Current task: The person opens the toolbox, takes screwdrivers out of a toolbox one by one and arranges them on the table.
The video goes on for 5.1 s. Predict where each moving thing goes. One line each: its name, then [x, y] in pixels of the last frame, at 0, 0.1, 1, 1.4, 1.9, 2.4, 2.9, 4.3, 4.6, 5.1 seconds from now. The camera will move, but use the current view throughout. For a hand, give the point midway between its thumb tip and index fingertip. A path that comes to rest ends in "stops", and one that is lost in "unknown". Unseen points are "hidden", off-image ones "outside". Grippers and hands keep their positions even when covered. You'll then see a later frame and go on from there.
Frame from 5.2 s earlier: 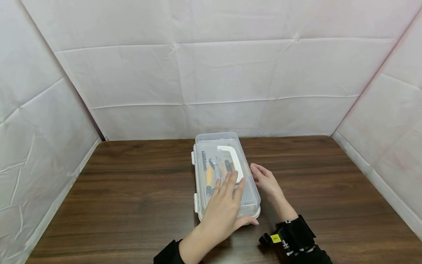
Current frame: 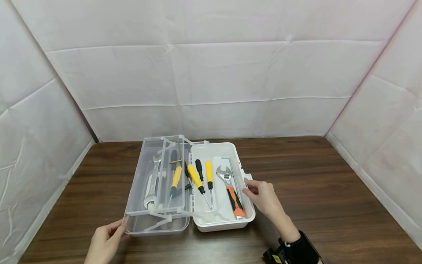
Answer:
yellow-handled screwdriver: [198, 183] [198, 183] [198, 183] [198, 183] [198, 183] [198, 183] [197, 182] [241, 153] [271, 159] [298, 169]
left hand: [132, 217] [133, 217] [137, 175] stops
right hand: [244, 183] [244, 183] [244, 183] [244, 183] [242, 182] [211, 167] [198, 176] [239, 149] [270, 154] [294, 164]

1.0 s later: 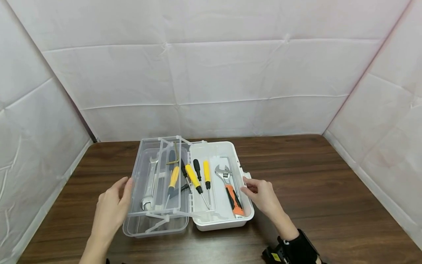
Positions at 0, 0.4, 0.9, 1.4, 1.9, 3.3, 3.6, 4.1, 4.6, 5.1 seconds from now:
yellow-handled screwdriver: [196, 183] [196, 183] [196, 183] [196, 183] [195, 182] [238, 152] [269, 157] [297, 166] [308, 176] [310, 179]
right hand: [243, 181] [243, 182] [240, 181] [208, 167] [196, 175] [236, 148] [267, 152] [293, 161] [306, 170] [307, 172]

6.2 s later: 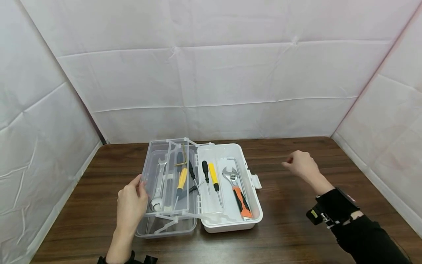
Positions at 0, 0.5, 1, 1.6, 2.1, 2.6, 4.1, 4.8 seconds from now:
yellow-handled screwdriver: [215, 182] [215, 182] [215, 182] [215, 182] [214, 181] [211, 179] [294, 166] [309, 176]
right hand: [284, 163] [245, 161] [217, 162] [213, 167] [211, 168] [211, 169] [290, 156] [304, 165]

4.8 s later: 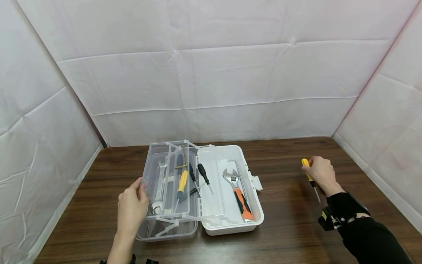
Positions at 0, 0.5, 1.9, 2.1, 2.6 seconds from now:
right hand: [304, 165] [305, 173] [261, 154] [240, 154] [208, 160]

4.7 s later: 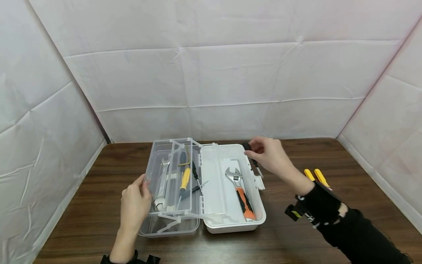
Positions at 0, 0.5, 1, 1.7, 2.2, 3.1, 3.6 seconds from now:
black-handled screwdriver: [253, 158] [290, 168] [300, 179] [301, 180] stops
right hand: [247, 149] [284, 162] [295, 174] [298, 176] [295, 169] [218, 153] [198, 166]

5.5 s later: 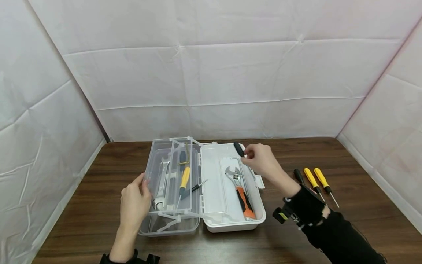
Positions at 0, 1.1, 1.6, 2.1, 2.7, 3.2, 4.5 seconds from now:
black-handled screwdriver: [243, 156] [293, 182] [294, 183] [289, 183] stops
right hand: [243, 156] [293, 183] [293, 185] [283, 171] [223, 172] [199, 185] [213, 181]

